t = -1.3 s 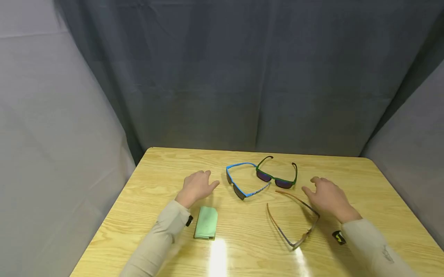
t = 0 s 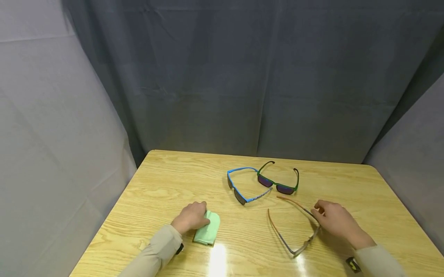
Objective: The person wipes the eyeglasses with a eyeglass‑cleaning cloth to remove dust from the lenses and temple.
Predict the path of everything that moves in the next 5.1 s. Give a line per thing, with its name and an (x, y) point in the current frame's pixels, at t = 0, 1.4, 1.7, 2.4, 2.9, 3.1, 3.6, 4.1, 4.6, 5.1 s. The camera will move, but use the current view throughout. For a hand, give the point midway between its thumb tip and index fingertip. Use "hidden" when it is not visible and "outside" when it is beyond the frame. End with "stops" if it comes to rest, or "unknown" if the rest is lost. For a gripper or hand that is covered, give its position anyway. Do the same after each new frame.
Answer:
green cleaning cloth: (207, 229) (208, 221) (209, 221) (207, 221) (207, 221) (208, 219) (210, 211) (214, 208) (226, 201) (233, 198)
clear eyeglasses with orange temples: (303, 239) (299, 240) (293, 236) (287, 230) (285, 225) (283, 220) (281, 209) (277, 203) (269, 200) (264, 195)
left hand: (214, 215) (214, 208) (215, 208) (212, 208) (212, 208) (213, 207) (216, 201) (223, 200) (232, 190) (240, 186)
right hand: (316, 208) (318, 226) (316, 226) (312, 222) (311, 217) (312, 215) (308, 206) (305, 202) (297, 199) (291, 196)

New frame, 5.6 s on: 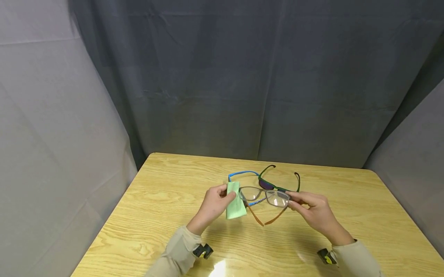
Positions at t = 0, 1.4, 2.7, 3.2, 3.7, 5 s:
green cleaning cloth: (235, 202) (245, 195) (248, 195) (253, 195) (258, 196) (265, 199)
left hand: (242, 190) (258, 194) (261, 195) (271, 195) (276, 198) (281, 202)

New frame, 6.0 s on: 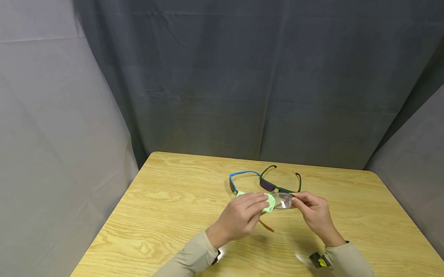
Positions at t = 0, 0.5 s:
green cleaning cloth: (259, 201) (241, 197)
left hand: (270, 204) (248, 184)

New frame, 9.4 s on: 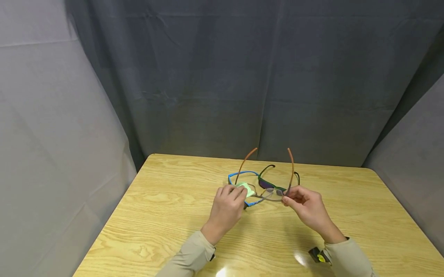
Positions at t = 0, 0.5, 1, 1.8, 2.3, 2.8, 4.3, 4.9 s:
green cleaning cloth: (245, 190) (248, 193) (247, 192) (246, 191) (247, 191) (247, 189) (256, 196) (257, 190)

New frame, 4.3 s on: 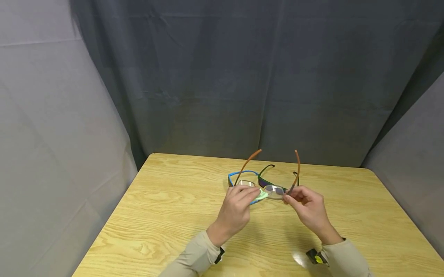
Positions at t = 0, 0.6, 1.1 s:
left hand: (259, 192) (259, 186) (266, 199)

